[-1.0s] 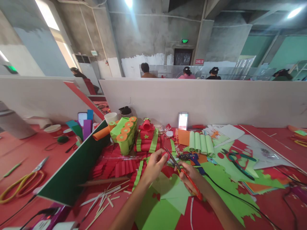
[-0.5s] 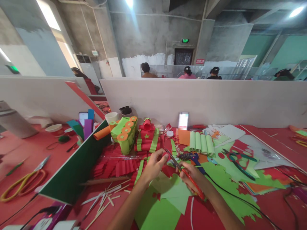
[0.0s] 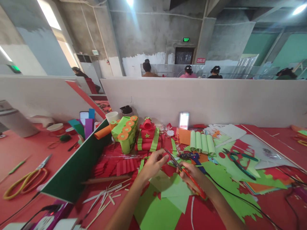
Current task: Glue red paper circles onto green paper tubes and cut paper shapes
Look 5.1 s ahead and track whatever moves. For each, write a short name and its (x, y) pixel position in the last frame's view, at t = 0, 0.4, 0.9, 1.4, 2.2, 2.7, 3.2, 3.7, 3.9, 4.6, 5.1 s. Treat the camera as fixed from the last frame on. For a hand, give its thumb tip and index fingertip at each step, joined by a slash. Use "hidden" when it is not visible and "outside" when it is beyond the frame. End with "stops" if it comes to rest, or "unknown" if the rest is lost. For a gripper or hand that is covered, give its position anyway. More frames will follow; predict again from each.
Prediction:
scissors with red and yellow handles: (184, 172) (184, 172) (184, 172) (184, 172) (196, 183) (191, 184) (200, 195) stops
small red paper circle: (166, 155) (166, 155) (165, 156) (166, 157) (156, 151) (164, 159) hidden hidden hidden hidden hidden
red paper sheet with cutouts: hidden hidden hidden hidden hidden hidden (187, 168) (198, 180) (220, 176) stops
gray pen: hidden hidden hidden hidden hidden hidden hidden (181, 180) (181, 180) (181, 180) (176, 174)
left hand: (170, 155)/(167, 162) (171, 157)/(167, 162) (171, 158)/(167, 164) (171, 158)/(168, 164) (163, 151)/(161, 156) (172, 158)/(173, 160) (182, 173)/(182, 177) (169, 157)/(168, 160) (170, 159)/(169, 159) (167, 170)/(169, 172) (158, 162)/(164, 163)

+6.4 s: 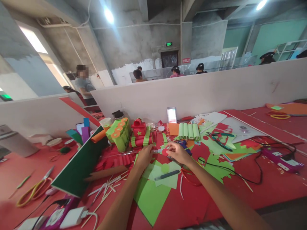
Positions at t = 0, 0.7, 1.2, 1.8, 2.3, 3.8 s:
left hand: (152, 151)/(156, 148) (153, 151)/(156, 146) (153, 151)/(157, 146) (156, 147)/(156, 147) (164, 150)/(164, 149) (165, 150)/(163, 148)

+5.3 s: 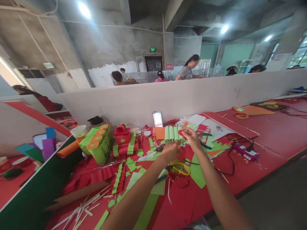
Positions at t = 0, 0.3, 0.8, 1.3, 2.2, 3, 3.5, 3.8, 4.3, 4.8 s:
red paper sheet with cutouts: hidden (186, 151) (150, 152) (141, 161) (141, 173) (139, 170) (142, 176) (135, 164) (136, 171) (139, 181)
gray pen: (161, 179) (161, 179) (161, 179) (161, 179) (161, 179) (161, 179) (161, 179) (161, 179) (151, 179) (177, 141)
right hand: (182, 132)/(182, 131) (183, 131)/(183, 128) (161, 147)/(163, 147) (146, 157)/(147, 152) (143, 166)/(145, 165) (144, 163)/(145, 162) (145, 165)/(145, 166) (146, 166)/(147, 162) (148, 186)/(146, 183) (177, 144)/(174, 141)

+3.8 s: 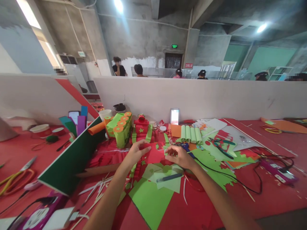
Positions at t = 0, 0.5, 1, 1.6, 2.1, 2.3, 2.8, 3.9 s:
red paper sheet with cutouts: (155, 155) (159, 162) (156, 172) (160, 174) (158, 176) (159, 176) (157, 175) (155, 174)
gray pen: (170, 178) (166, 173) (195, 142) (205, 155) stops
left hand: (153, 148)/(150, 148) (158, 154)/(154, 153) (154, 166)/(155, 162) (161, 165)/(158, 163) (158, 169)/(159, 166) (159, 169)/(161, 166) (158, 168)/(159, 162) (156, 166)/(157, 159)
right hand: (166, 160)/(166, 156) (165, 179)/(163, 176) (196, 145)/(192, 141) (171, 162)/(167, 159) (165, 168)/(162, 165) stops

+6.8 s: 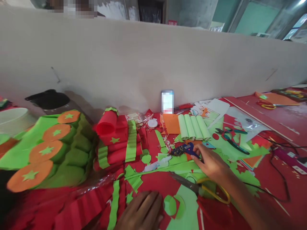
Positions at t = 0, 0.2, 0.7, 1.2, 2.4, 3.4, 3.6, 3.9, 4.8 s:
gray pen: (223, 163) (223, 163) (223, 163) hidden hidden hidden (183, 192) (183, 174) (180, 184)
left hand: (157, 214)/(163, 201) (158, 215)/(164, 205) (154, 213)/(164, 209) (154, 216)/(164, 207) (155, 218)/(165, 209) (155, 218)/(165, 206) (156, 219)/(167, 205) (159, 218)/(167, 203) (159, 216)/(167, 202)
right hand: (195, 156)/(195, 154) (192, 160)/(192, 163) (180, 191)/(175, 181) (204, 153)/(205, 154) (182, 176)/(181, 172) (181, 191)/(167, 187) (183, 196)/(168, 181) (174, 186)/(168, 181) (172, 191)/(171, 192)

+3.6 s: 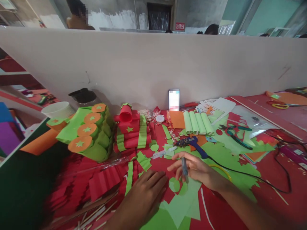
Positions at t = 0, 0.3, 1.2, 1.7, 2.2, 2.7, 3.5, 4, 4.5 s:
gray pen: (185, 169) (185, 158) (182, 167) (182, 168) (182, 169) (181, 171) stops
left hand: (162, 190)/(171, 181) (164, 189)/(171, 180) (165, 188)/(171, 180) (165, 189)/(171, 180) (158, 190)/(170, 179) (150, 193)/(171, 178) (153, 189)/(171, 177) (154, 186)/(170, 177) (151, 190)/(170, 177)
right hand: (184, 169)/(173, 161) (177, 165)/(172, 163) (175, 171)/(174, 173) (175, 172)/(175, 174) (176, 174)/(175, 176) (175, 176)/(175, 177) (176, 176)/(176, 177) (176, 175)/(176, 178) (176, 179)/(174, 179)

